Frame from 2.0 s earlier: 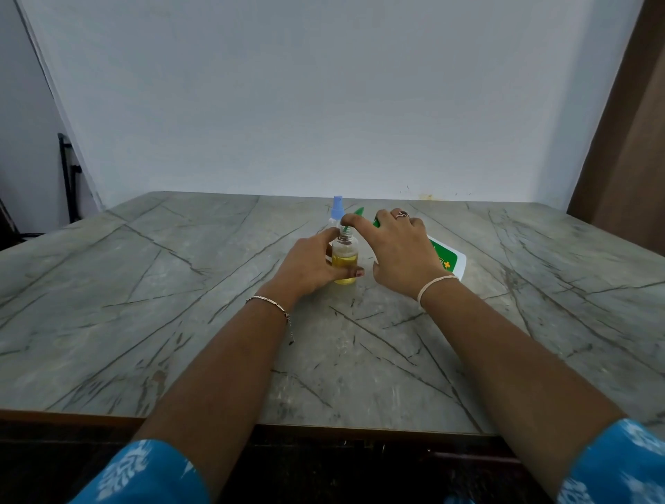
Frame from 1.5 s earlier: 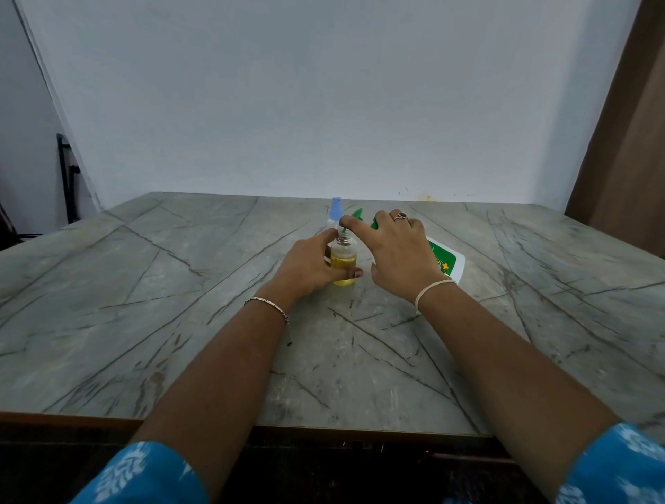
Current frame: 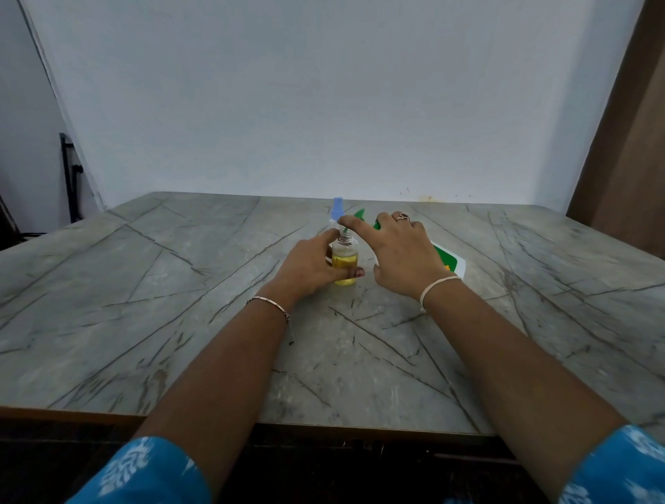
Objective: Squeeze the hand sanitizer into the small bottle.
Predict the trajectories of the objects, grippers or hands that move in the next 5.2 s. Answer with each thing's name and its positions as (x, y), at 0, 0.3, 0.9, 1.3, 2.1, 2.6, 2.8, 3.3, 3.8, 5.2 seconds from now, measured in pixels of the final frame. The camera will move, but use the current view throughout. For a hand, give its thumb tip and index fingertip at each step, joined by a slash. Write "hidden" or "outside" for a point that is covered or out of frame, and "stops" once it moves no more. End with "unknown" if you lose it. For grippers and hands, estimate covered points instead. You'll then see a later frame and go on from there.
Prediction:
right hand: (374, 259)/(346, 208) (372, 260)/(348, 211) (373, 260)/(347, 210) (370, 261)/(350, 215) (368, 261)/(349, 215) (370, 258)/(343, 205) (372, 260)/(343, 193) (367, 259)/(351, 214) (372, 258)/(345, 192) (366, 259)/(351, 211)

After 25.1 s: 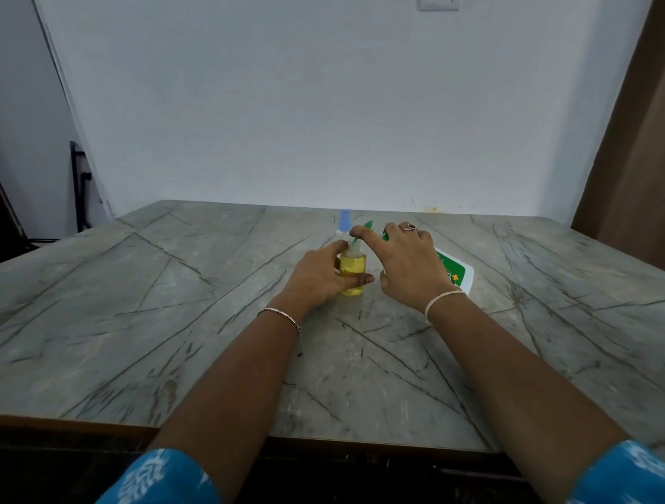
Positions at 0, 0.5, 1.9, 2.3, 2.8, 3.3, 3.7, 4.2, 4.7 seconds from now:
right hand: (382, 269)/(358, 223) (382, 267)/(358, 223) (384, 267)/(358, 223) (378, 265)/(359, 224) (380, 265)/(360, 224) (385, 267)/(359, 225) (381, 265)/(360, 224) (388, 262)/(363, 217) (404, 237)/(423, 174)

